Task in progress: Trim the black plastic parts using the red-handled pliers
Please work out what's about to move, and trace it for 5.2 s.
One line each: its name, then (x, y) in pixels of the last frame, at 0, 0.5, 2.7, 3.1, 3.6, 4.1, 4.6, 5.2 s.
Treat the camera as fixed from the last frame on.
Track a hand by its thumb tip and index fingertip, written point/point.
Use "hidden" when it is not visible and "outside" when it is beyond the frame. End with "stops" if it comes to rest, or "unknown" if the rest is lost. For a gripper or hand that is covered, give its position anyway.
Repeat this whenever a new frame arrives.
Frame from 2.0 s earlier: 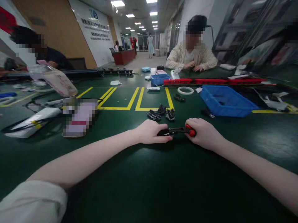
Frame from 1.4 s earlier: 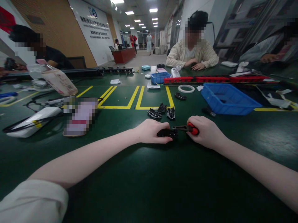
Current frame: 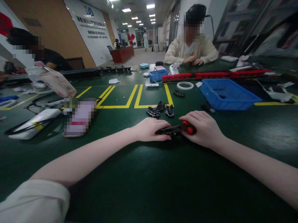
red-handled pliers: (184, 127) (226, 102) (178, 106) (178, 114) (193, 123) (190, 121) stops
black plastic part: (167, 131) (181, 131) hidden (192, 104) stops
black plastic part: (169, 111) (169, 111) (171, 109) (167, 115) (166, 128) (167, 137) (165, 136) (163, 138)
left hand: (170, 139)/(171, 130) (181, 137)/(181, 127) unknown
right hand: (183, 129)/(180, 122) (212, 102)/(213, 99) (168, 113)/(179, 109) (172, 120)/(177, 117) (182, 128)/(185, 123) (181, 135)/(177, 134) (173, 136)/(172, 137) (174, 137)/(169, 137)

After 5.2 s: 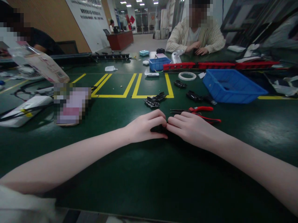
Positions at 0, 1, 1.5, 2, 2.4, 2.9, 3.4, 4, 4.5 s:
black plastic part: (161, 129) (169, 135) (171, 141) (171, 141) (171, 140) (170, 136) (165, 128) (160, 126) (168, 127)
left hand: (166, 137)/(165, 128) (172, 147)/(177, 129) (174, 154)/(172, 137) (175, 155)/(174, 137) (174, 153)/(173, 137) (175, 148)/(171, 134) (168, 135)/(169, 125) (167, 133)/(165, 126) (163, 128)/(163, 130)
right hand: (173, 129)/(168, 128) (185, 134)/(173, 135) (182, 140)/(176, 134) (182, 139)/(175, 134) (184, 142)/(176, 135) (177, 141)/(175, 129) (169, 130)/(168, 129) (166, 128)/(165, 130) (193, 120)/(191, 108)

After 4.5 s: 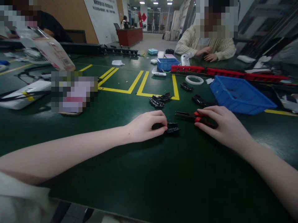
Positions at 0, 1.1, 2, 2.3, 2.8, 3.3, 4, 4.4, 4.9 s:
red-handled pliers: (196, 117) (197, 117) (195, 132) (194, 133) (192, 133) stops
black plastic part: (171, 128) (171, 127) (164, 126) (163, 126) stops
left hand: (166, 129)/(166, 131) (165, 136)/(167, 132) (166, 137)/(168, 121) (166, 136)/(172, 121) (165, 135)/(173, 121) (167, 137)/(172, 124) stops
right hand: (197, 124)/(196, 112) (199, 124)/(201, 111) (199, 140)/(200, 123) (198, 141)/(199, 125) (196, 142)/(197, 128) (195, 145)/(196, 131) (195, 141)/(198, 127) stops

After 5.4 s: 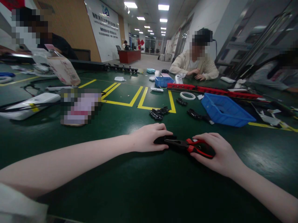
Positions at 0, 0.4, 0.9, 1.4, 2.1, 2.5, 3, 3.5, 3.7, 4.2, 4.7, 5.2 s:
left hand: (167, 147)/(174, 135) (167, 148)/(173, 135) (167, 149)/(172, 135) (167, 148)/(173, 136) (167, 148)/(173, 136) (168, 150)/(171, 135) (168, 149)/(169, 139) (167, 148)/(169, 139) (168, 148)/(169, 138) (168, 150)/(166, 140) (168, 152)/(161, 143) (169, 149)/(160, 141)

